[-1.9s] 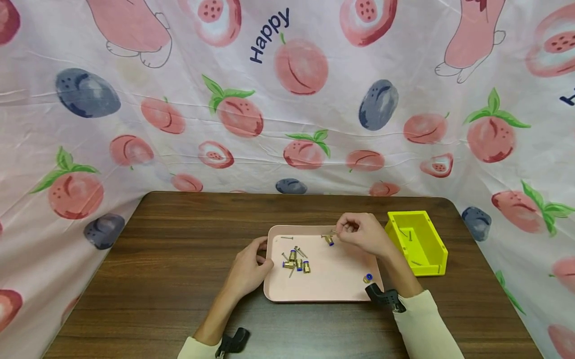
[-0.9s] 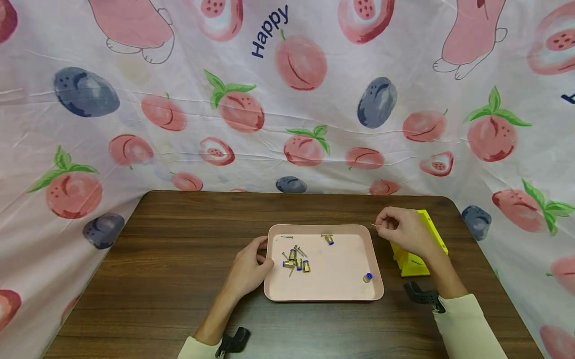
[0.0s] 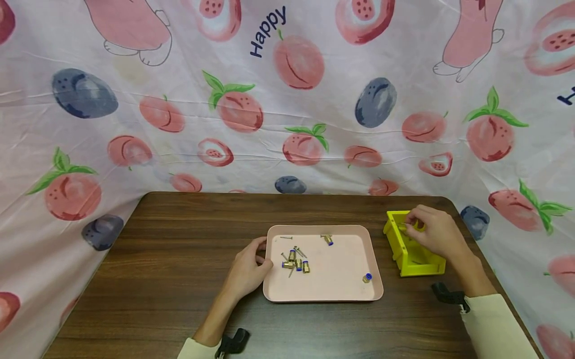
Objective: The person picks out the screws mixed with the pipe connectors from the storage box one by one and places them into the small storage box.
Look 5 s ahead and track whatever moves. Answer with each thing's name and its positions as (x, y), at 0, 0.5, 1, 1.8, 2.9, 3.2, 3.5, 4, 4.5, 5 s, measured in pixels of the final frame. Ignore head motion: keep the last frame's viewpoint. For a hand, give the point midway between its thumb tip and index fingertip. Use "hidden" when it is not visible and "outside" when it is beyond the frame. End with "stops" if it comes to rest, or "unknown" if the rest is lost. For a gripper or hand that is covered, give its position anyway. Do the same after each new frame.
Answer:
small metal screw: (403, 223) (413, 224) (407, 244) stops
right hand: (396, 226) (403, 225) (394, 218) (360, 219) (318, 222) (308, 225) (300, 233) (293, 241) (292, 249) (292, 249)

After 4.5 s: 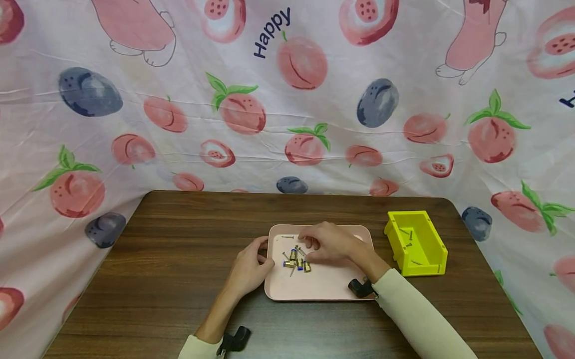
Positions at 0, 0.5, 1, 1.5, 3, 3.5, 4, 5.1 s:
small metal screw: (302, 252) (302, 252) (302, 252) (302, 251) (318, 236) (327, 235) (348, 227) (403, 225)
right hand: (293, 249) (293, 249) (296, 251) (299, 250) (313, 237) (324, 236) (343, 230) (393, 226)

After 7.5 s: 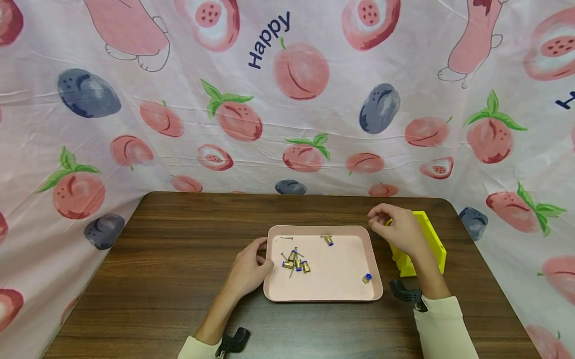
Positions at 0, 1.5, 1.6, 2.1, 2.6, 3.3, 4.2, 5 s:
small metal screw: (324, 236) (324, 236) (324, 236) (324, 236) (324, 239) (324, 243) (321, 242) (320, 252)
right hand: (360, 220) (319, 233) (319, 236) (314, 240) (313, 244) (315, 246) (313, 245) (317, 252)

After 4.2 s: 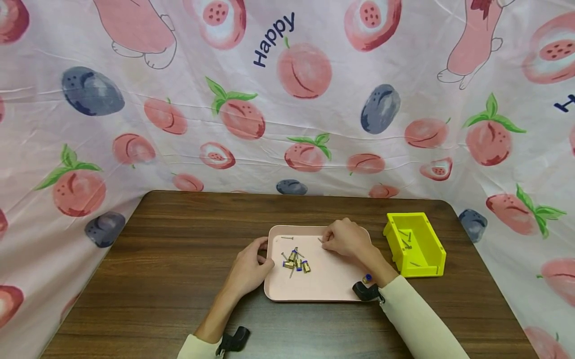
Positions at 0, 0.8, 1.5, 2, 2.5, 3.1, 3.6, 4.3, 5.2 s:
small metal screw: (322, 241) (320, 251) (323, 251) (324, 249) (329, 243) (338, 237) (350, 232) (372, 224) (404, 223)
right hand: (313, 245) (318, 251) (318, 248) (319, 246) (324, 242) (332, 237) (340, 233) (365, 225) (397, 220)

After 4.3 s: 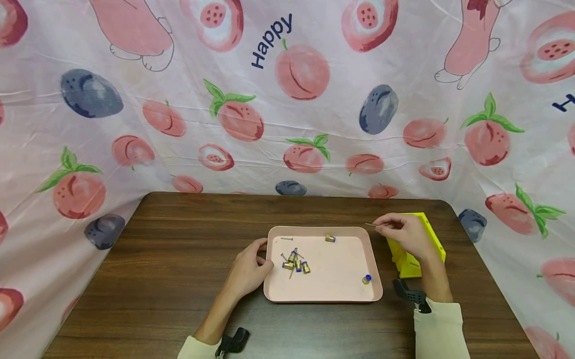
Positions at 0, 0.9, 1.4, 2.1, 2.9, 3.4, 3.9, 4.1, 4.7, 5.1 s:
small metal screw: (372, 224) (404, 224) (410, 226) hidden hidden hidden hidden hidden hidden hidden
right hand: (365, 225) (396, 220) (402, 221) (405, 220) (374, 214) (352, 214) (341, 218) (339, 219) (336, 222) (334, 222)

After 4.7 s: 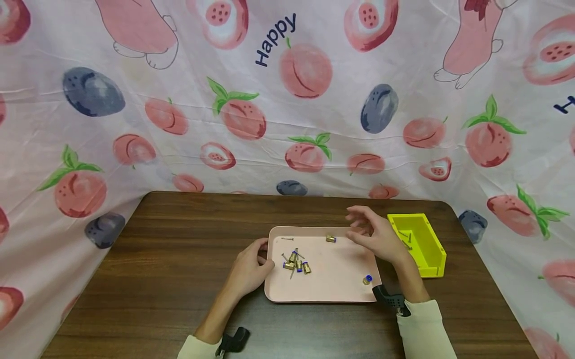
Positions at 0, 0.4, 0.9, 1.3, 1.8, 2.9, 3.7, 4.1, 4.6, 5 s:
right hand: (337, 221) (335, 222) (326, 224) (313, 221) (298, 218) (290, 241) (291, 252) (291, 254) (294, 253) (295, 250)

